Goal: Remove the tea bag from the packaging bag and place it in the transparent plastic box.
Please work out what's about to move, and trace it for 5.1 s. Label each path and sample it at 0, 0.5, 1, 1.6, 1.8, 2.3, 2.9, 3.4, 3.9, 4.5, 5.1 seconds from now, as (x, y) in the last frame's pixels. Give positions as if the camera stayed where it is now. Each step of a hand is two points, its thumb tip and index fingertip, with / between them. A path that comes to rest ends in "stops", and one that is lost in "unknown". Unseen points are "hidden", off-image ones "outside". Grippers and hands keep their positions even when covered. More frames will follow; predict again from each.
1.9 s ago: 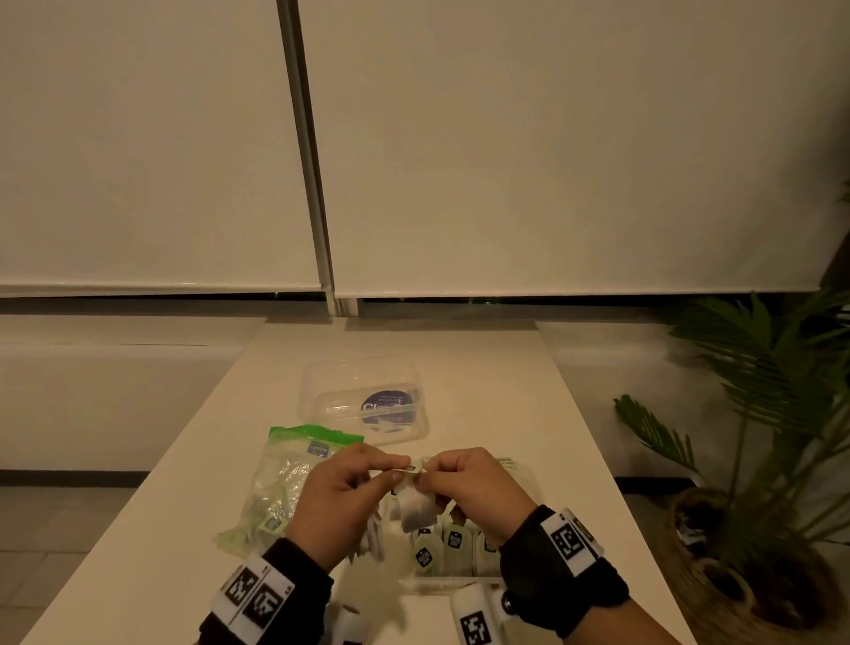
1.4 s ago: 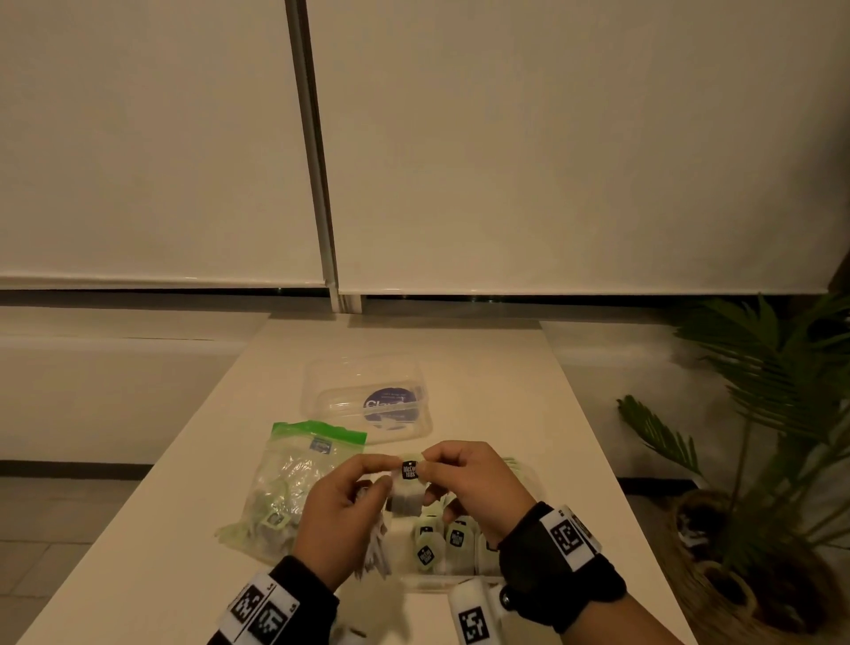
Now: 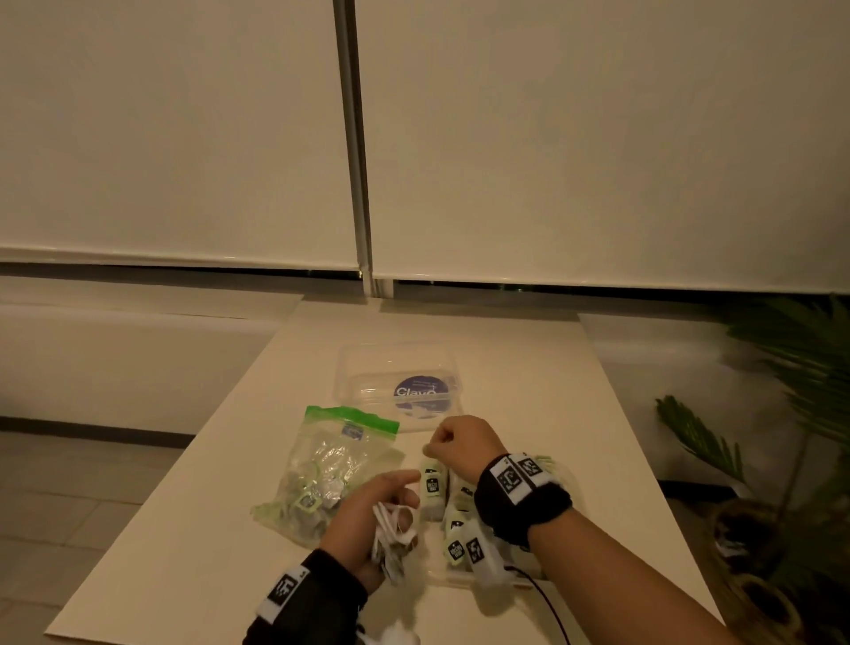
bunch of white tea bags: (390, 541) (408, 518) (414, 552) (425, 539) (414, 548) (414, 570) (420, 597) (425, 600) (417, 573) (409, 544) (437, 563)
tea bag with green tag: hidden (440, 502) (462, 479) (469, 453) (506, 430) (520, 413) (515, 429) (512, 445) (500, 451) (475, 516) (482, 514)
left hand: (411, 479)/(423, 479) (449, 464)/(453, 467) (439, 478)/(454, 500) (449, 480)/(459, 496) (439, 493)/(453, 496) (456, 510)/(457, 501) (466, 546)/(449, 547) (454, 533)/(470, 529) (501, 587)/(515, 564) (433, 488)/(457, 470) (465, 520)/(470, 521)
right hand: (426, 448)/(437, 453) (425, 525)/(425, 484) (468, 448)/(473, 462) (468, 450)/(465, 437) (500, 418)/(496, 414) (526, 401)/(515, 391) (514, 399)/(508, 406) (502, 418)/(489, 417) (496, 421)/(482, 429) (466, 488)/(469, 486) (471, 473)/(471, 484)

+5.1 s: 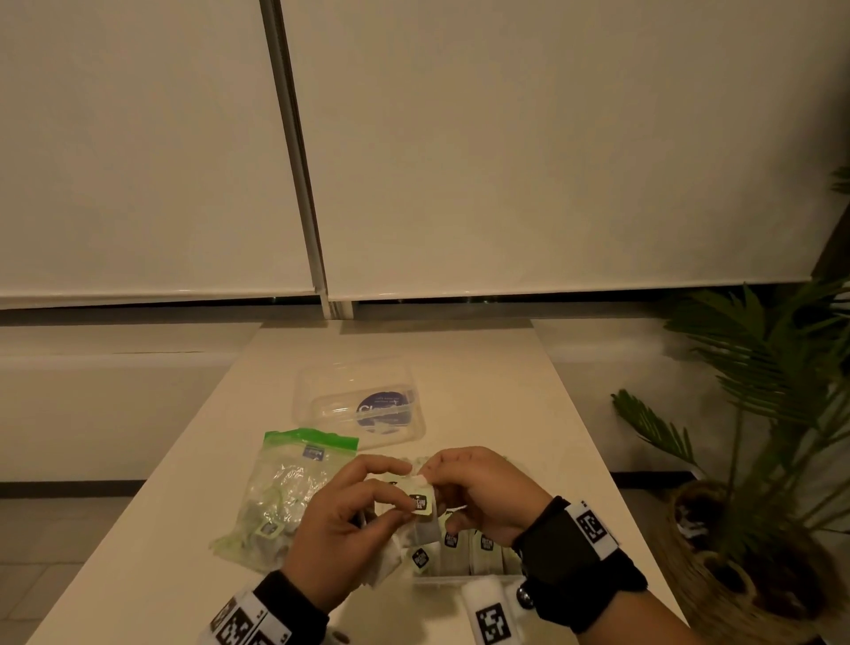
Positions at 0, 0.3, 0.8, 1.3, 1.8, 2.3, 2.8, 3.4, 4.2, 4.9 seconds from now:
bunch of white tea bags: (385, 561) (375, 563) (363, 580) (343, 587) (324, 584) (332, 588) (339, 600) (362, 606) (404, 623) (371, 587)
tea bag with green tag: (417, 505) (400, 505) (377, 503) (386, 507) (389, 507) (391, 507) (394, 507) (394, 507) (394, 507) hidden
tea bag with green tag: (421, 559) (421, 559) (421, 559) (421, 559) (421, 559) (421, 559) (421, 559) (419, 542) (430, 463) (417, 560)
left hand: (410, 517)/(415, 518) (392, 509)/(405, 504) (383, 516)/(388, 525) (353, 521)/(358, 519) (341, 515)/(348, 523) (352, 517)/(359, 527) (362, 524)/(368, 534) (390, 538)/(383, 526) (444, 562)/(449, 562) (408, 512)/(417, 521)
right hand: (420, 475)/(418, 484) (398, 489)/(398, 479) (387, 494)/(390, 489) (398, 519)/(401, 515) (403, 524)/(406, 505) (404, 488)/(406, 488) (447, 537)/(445, 543) (433, 544)/(441, 538) (430, 455)/(429, 458) (408, 529)/(426, 552)

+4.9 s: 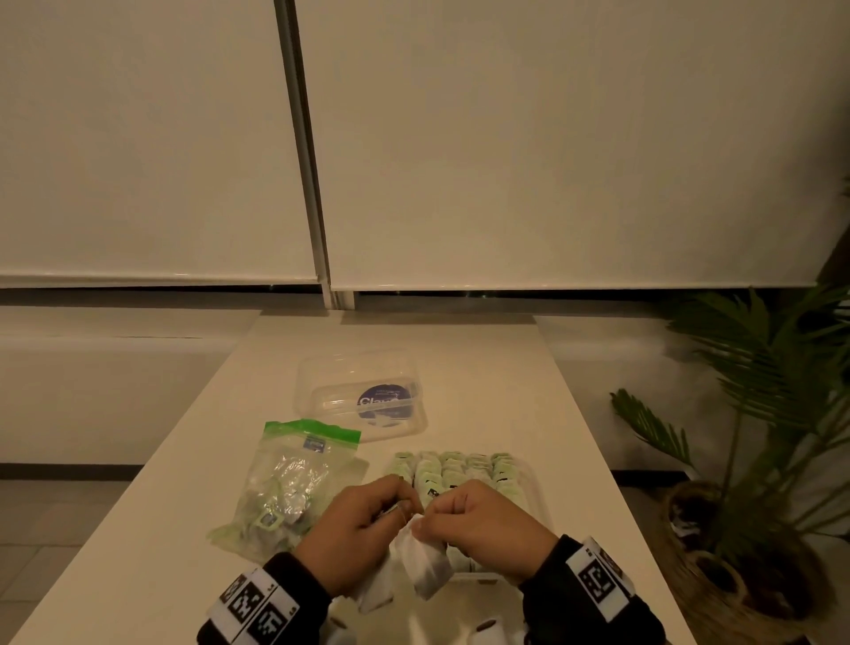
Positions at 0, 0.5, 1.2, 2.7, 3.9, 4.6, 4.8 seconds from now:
bunch of white tea bags: (376, 585) (378, 580) (380, 593) hidden hidden (414, 517) (414, 537)
tea bag with green tag: (422, 559) (432, 545) (413, 493) (394, 503) stops
left hand: (414, 509)/(422, 519) (412, 516)/(421, 498) (424, 517)/(420, 487) (408, 543)/(411, 533) (403, 541)/(399, 524) (424, 463)/(434, 480) (437, 473)/(443, 483)
right hand: (414, 526)/(432, 551) (428, 512)/(451, 531) (419, 484)/(422, 509) (404, 485)/(400, 485) (403, 459)/(403, 461) (419, 503)/(430, 505) (421, 503)/(431, 506)

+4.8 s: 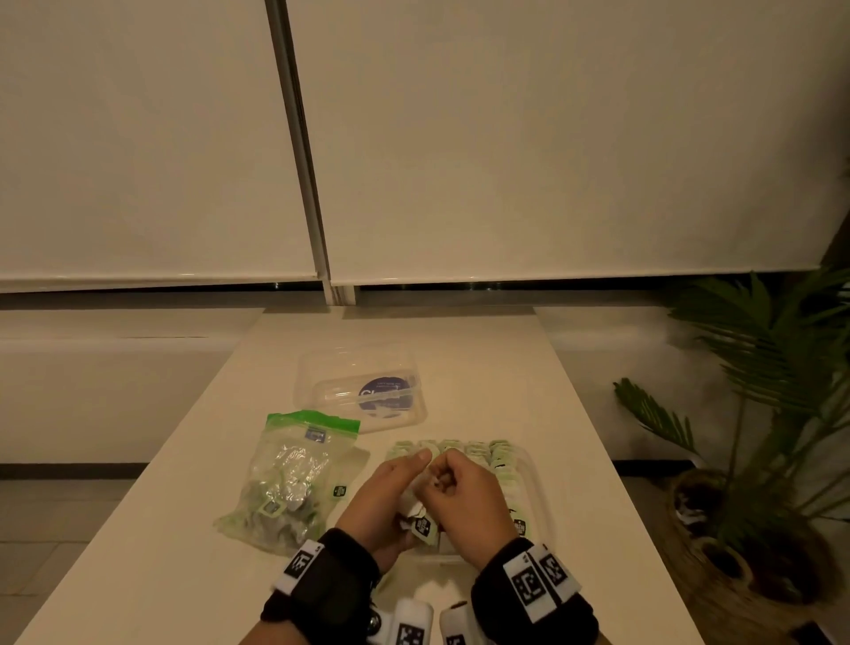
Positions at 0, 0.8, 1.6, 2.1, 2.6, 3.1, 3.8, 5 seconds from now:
bunch of white tea bags: (412, 519) (383, 529) (369, 549) (367, 462) (356, 461) (378, 533) (377, 524) hidden
tea bag with green tag: (420, 495) (423, 462) (421, 467) (407, 490) (410, 471) (440, 406) (412, 408) (399, 462)
left hand: (432, 456)/(439, 467) (415, 478)/(433, 479) (411, 504)/(410, 505) (409, 401)/(414, 411) (403, 401)/(409, 408) (418, 491)/(434, 474) (400, 442)/(432, 475) (378, 452)/(406, 442)
right hand: (418, 486)/(427, 488) (426, 473)/(417, 476) (423, 451)/(397, 426) (413, 499)/(407, 418) (412, 457)/(396, 465) (452, 395)/(447, 407) (420, 388)/(433, 421) (409, 442)/(408, 463)

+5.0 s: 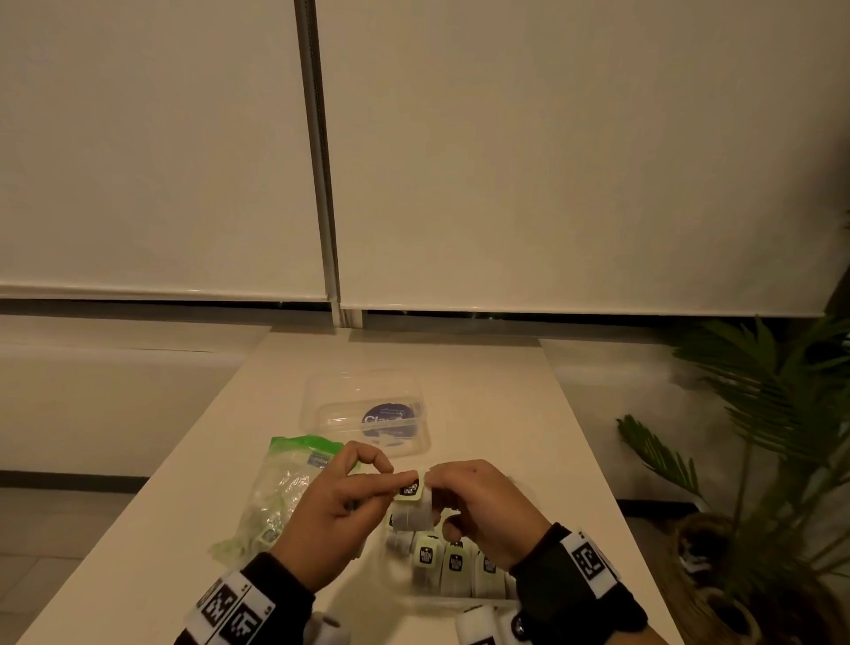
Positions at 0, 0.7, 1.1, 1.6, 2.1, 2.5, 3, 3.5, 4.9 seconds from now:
tea bag with green tag: (410, 501) (397, 525) (393, 540) (395, 522) hidden hidden hidden hidden hidden
tea bag with green tag: hidden hidden hidden hidden (386, 542) (424, 502) (412, 527) (404, 505) (422, 489)
left hand: (386, 487)/(416, 479) (390, 534)/(394, 546) (371, 561)/(363, 551) (385, 530)/(391, 546) (394, 481)/(430, 506) (416, 497)/(414, 507) (386, 538)/(413, 517) (420, 551)/(431, 534) (387, 473)/(391, 483)
right hand: (419, 478)/(416, 501) (402, 503)/(397, 505) (397, 521)/(394, 528) (398, 496)/(401, 500) (390, 541)/(396, 538) (430, 496)/(436, 499) (425, 514)/(419, 502) (406, 483)/(398, 481) (426, 505)/(428, 507)

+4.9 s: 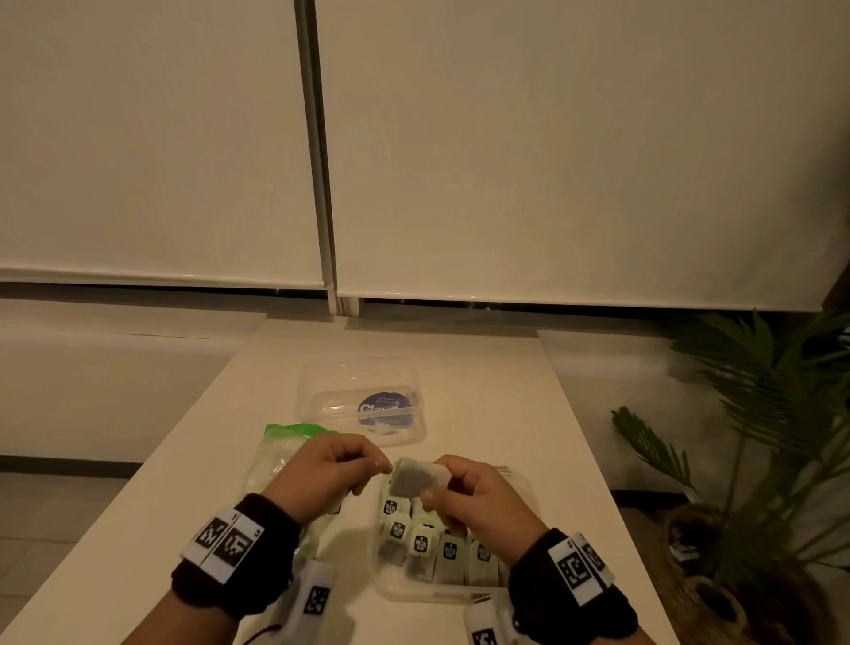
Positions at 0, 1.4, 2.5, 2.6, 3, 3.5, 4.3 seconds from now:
tea bag with green tag: (418, 477) (408, 476) (426, 493) (428, 500) (418, 511) (413, 504) (420, 520)
left hand: (383, 462)/(387, 471) (413, 491)/(428, 498) (410, 492)/(424, 484) (413, 489)/(426, 476) (405, 477)/(408, 449) (399, 486)/(416, 480) (400, 523)/(402, 517)
right hand: (422, 494)/(424, 495) (421, 485)/(419, 481) (435, 474)/(443, 488) (435, 480)/(444, 496) (424, 489)/(444, 511) (430, 487)/(425, 511) (429, 504)/(426, 507)

